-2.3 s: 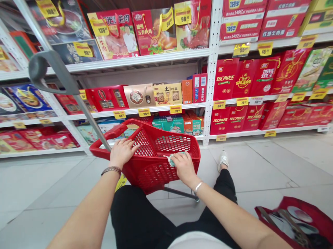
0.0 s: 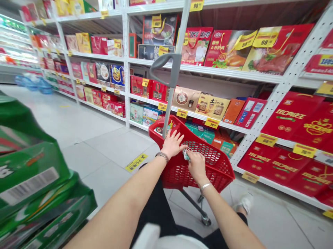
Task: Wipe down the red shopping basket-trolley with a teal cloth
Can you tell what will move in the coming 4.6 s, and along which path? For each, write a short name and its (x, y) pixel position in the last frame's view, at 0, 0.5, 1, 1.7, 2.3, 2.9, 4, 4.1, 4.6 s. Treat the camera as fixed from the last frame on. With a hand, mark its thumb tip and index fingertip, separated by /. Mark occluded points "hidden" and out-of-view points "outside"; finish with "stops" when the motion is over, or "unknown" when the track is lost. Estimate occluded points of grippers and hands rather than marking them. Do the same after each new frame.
red shopping basket-trolley: (187, 158) (189, 157) (189, 157) (189, 156) (189, 157) (189, 156) (184, 155) (182, 155) (176, 152)
teal cloth: (186, 156) (223, 171) (189, 156) (210, 160) (201, 162) (228, 173) (201, 181) (206, 188) (193, 183)
left hand: (186, 145)/(184, 136) (188, 147)/(184, 139) (188, 146)/(184, 138) (189, 146)/(183, 139) (189, 147)/(183, 139) (188, 146)/(183, 140) (184, 152)/(183, 149) (180, 150)/(180, 149) (190, 162)/(189, 160)
right hand: (192, 159)/(185, 152) (227, 175)/(217, 165) (193, 160)/(187, 153) (214, 165)/(208, 158) (206, 165)/(199, 158) (233, 176)/(226, 170) (210, 187)/(200, 177) (216, 193)/(205, 182) (200, 186)/(189, 178)

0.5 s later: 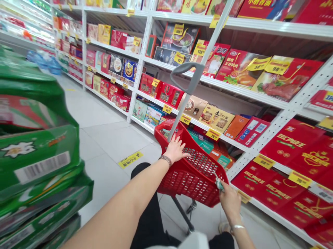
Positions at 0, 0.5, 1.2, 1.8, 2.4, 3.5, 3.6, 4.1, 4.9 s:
red shopping basket-trolley: (188, 165) (188, 164) (188, 163) (188, 164) (188, 164) (183, 161) (182, 161) (176, 156) (180, 160)
teal cloth: (220, 185) (188, 164) (209, 172) (199, 171) (224, 188) (198, 192) (202, 200) (189, 192) (193, 194)
left hand: (190, 154)/(186, 145) (189, 153)/(186, 145) (190, 153)/(185, 145) (190, 154)/(185, 145) (189, 153)/(185, 146) (184, 158)/(183, 155) (180, 156)/(180, 155) (189, 170)/(188, 167) (184, 169)/(186, 169)
right hand: (223, 190)/(214, 178) (192, 168)/(187, 160) (213, 177)/(207, 169) (204, 176)/(198, 167) (229, 192)/(222, 184) (206, 199)/(197, 187) (211, 207)/(201, 194) (196, 196)/(186, 186) (201, 204)/(189, 188)

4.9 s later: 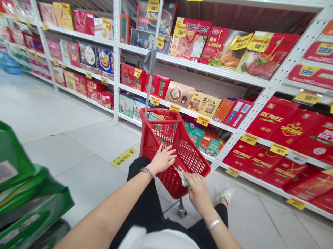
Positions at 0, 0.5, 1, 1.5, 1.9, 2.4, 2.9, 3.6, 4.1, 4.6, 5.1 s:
red shopping basket-trolley: (171, 150) (173, 151) (174, 149) (174, 149) (174, 148) (173, 147) (173, 146) (179, 149) (185, 153) (191, 155) (189, 160)
teal cloth: (185, 180) (187, 178) (179, 175) (188, 172) (176, 174) (189, 170) (188, 172) (181, 173) (180, 174) (174, 175) (190, 165)
left hand: (174, 159)/(178, 157) (172, 157)/(172, 149) (172, 160)/(171, 151) (172, 160)/(171, 151) (172, 161)/(170, 151) (171, 160)/(169, 150) (173, 161)/(171, 150) (168, 158)/(171, 149) (163, 150)/(164, 143) (170, 155)/(167, 147) (164, 155)/(163, 147)
right hand: (193, 187)/(181, 175) (196, 182)/(185, 173) (185, 178)/(176, 172) (194, 177)/(185, 168) (181, 177)/(173, 169) (196, 175)/(186, 166) (195, 176)/(185, 169) (187, 178)/(179, 171) (186, 177)/(176, 171) (177, 177)/(168, 172) (196, 168)/(188, 160)

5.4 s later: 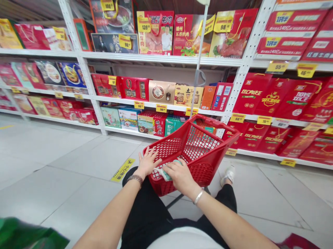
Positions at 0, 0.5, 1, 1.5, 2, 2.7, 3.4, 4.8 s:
teal cloth: (168, 172) (194, 158) (191, 158) (165, 168) (220, 157) (194, 161) (166, 162) (181, 161)
left hand: (160, 159)/(158, 152) (163, 154)/(159, 147) (166, 156)/(162, 149) (157, 157)/(158, 153) (157, 156)/(158, 150) (158, 156)/(156, 150) (155, 158)/(155, 150) (162, 155)/(157, 147)
right hand: (170, 174)/(161, 170) (199, 158)/(191, 154) (197, 158)/(190, 156) (164, 167)/(161, 165) (224, 159)/(214, 152) (197, 161)/(189, 158) (167, 161)/(165, 161) (185, 160)/(182, 161)

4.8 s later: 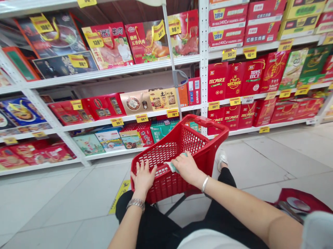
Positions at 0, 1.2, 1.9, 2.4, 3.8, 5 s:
red shopping basket-trolley: (177, 160) (173, 158) (173, 160) (168, 164) (160, 162) (170, 164)
teal cloth: (173, 166) (213, 140) (201, 163) (195, 169) (182, 156) (180, 154)
left hand: (154, 167)/(147, 160) (148, 154)/(142, 150) (157, 152)/(156, 149) (181, 147)/(173, 142) (166, 154)/(159, 144) (163, 159)/(157, 142)
right hand: (176, 164)/(174, 166) (217, 137)/(208, 135) (210, 161)/(195, 160) (202, 166)/(185, 167) (185, 155)/(177, 157) (185, 153)/(174, 148)

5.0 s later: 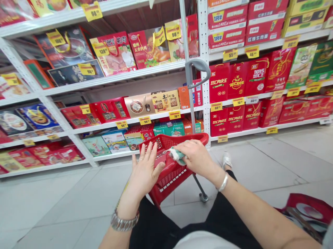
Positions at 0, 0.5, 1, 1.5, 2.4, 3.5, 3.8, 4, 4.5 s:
red shopping basket-trolley: (169, 166) (168, 168) (163, 167) (163, 168) (161, 165) (157, 168) (159, 165) (160, 164) (162, 164)
teal cloth: (178, 156) (184, 148) (184, 151) (162, 160) (181, 142) (163, 158) (185, 139) (188, 136) (188, 152)
left hand: (161, 161)/(157, 144) (156, 163)/(151, 145) (133, 157)/(130, 149) (135, 159)/(135, 149) (147, 159)/(143, 148) (151, 164)/(147, 150) (153, 163)/(147, 150) (155, 161)/(149, 149) (135, 160)/(133, 150)
right hand: (183, 155)/(173, 150) (190, 146)/(179, 141) (191, 150)/(182, 148) (167, 156)/(158, 157) (187, 142)/(175, 138) (173, 156)/(157, 152) (190, 140)/(182, 139) (193, 136)/(187, 137) (194, 151)/(183, 147)

